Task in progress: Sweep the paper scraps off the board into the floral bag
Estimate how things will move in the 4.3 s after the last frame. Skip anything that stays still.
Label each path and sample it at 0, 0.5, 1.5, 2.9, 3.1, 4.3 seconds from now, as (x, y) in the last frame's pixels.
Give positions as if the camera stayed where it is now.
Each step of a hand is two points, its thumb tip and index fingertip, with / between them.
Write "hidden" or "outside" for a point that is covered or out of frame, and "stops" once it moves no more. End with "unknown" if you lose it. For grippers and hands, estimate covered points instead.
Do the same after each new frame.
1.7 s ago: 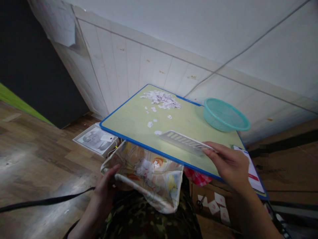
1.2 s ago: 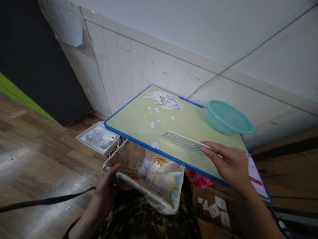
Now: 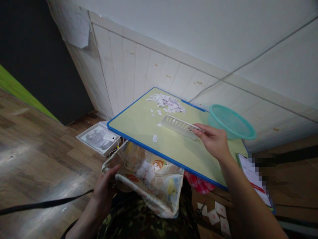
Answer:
white slotted plastic scraper: (181, 127) (183, 135) (193, 135) (195, 167) (190, 161) (193, 124)
right hand: (195, 130)/(191, 127) (199, 139)/(195, 135) (213, 141)/(204, 138) (216, 175)/(206, 170) (214, 171)/(207, 168) (205, 133)/(201, 128)

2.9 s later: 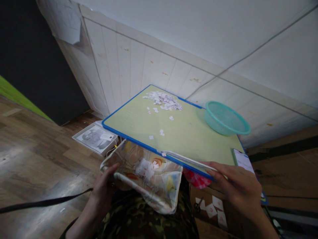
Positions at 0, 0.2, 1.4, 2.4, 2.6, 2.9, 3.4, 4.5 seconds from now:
white slotted plastic scraper: (191, 163) (186, 157) (189, 121) (184, 130) (188, 131) (190, 130) (192, 127) (189, 127)
right hand: (212, 170)/(202, 166) (210, 166)/(203, 163) (201, 129)/(197, 125) (202, 134)/(198, 130) (206, 134)/(200, 131) (209, 133)/(203, 129) (210, 131)/(206, 127) (207, 131)/(200, 128)

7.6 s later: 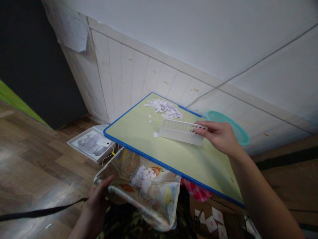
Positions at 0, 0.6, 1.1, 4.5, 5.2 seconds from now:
white slotted plastic scraper: (182, 131) (191, 131) (195, 135) (191, 137) (179, 132)
right hand: (196, 129)/(192, 126) (203, 127)/(200, 124) (208, 131)/(205, 127) (204, 138)/(200, 134) (191, 138)/(185, 134)

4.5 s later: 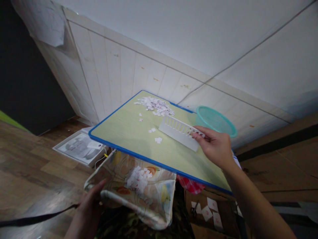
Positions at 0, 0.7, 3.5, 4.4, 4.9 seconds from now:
white slotted plastic scraper: (180, 133) (169, 129) (183, 126) (186, 139) (166, 158)
floral fabric bag: (135, 186) (135, 186) (140, 182) (142, 188) hidden
left hand: (105, 183)/(104, 180) (104, 184)/(105, 180) (119, 172)/(117, 168) (115, 182)/(117, 181) unknown
right hand: (193, 133)/(189, 129) (181, 134)/(175, 130) (193, 130)/(194, 132) (201, 148)/(198, 147) (190, 175)/(181, 167)

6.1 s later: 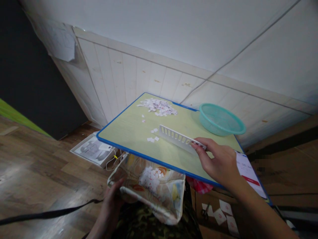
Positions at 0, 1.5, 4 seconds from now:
white slotted plastic scraper: (180, 139) (191, 130) (155, 165)
floral fabric bag: (150, 185) (146, 185) (140, 185)
left hand: (123, 179)/(123, 177) (122, 186)/(119, 182) (109, 177)/(109, 177)
right hand: (196, 145)/(193, 143) (202, 139)/(203, 136) (182, 168)/(172, 169)

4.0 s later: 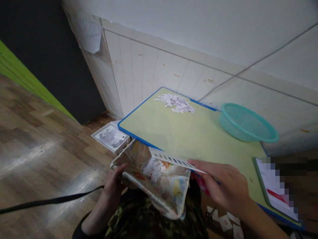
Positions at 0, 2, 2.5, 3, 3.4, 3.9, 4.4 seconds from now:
white slotted plastic scraper: (174, 161) (193, 107) (187, 110) (202, 129) (231, 130) (203, 116) (206, 121)
floral fabric bag: (153, 177) (158, 173) (156, 175) (158, 179) stops
left hand: (127, 165)/(126, 164) (138, 158)/(135, 159) (136, 162)/(134, 161) (136, 166)/(134, 165) (139, 169)/(136, 167) (134, 166)/(133, 166) (138, 167)/(136, 165)
right hand: (203, 169)/(192, 169) (206, 106)/(204, 106) (198, 111)/(194, 111) (217, 126)/(211, 126) (249, 128)/(242, 126) (215, 119)/(210, 118) (219, 121)/(216, 120)

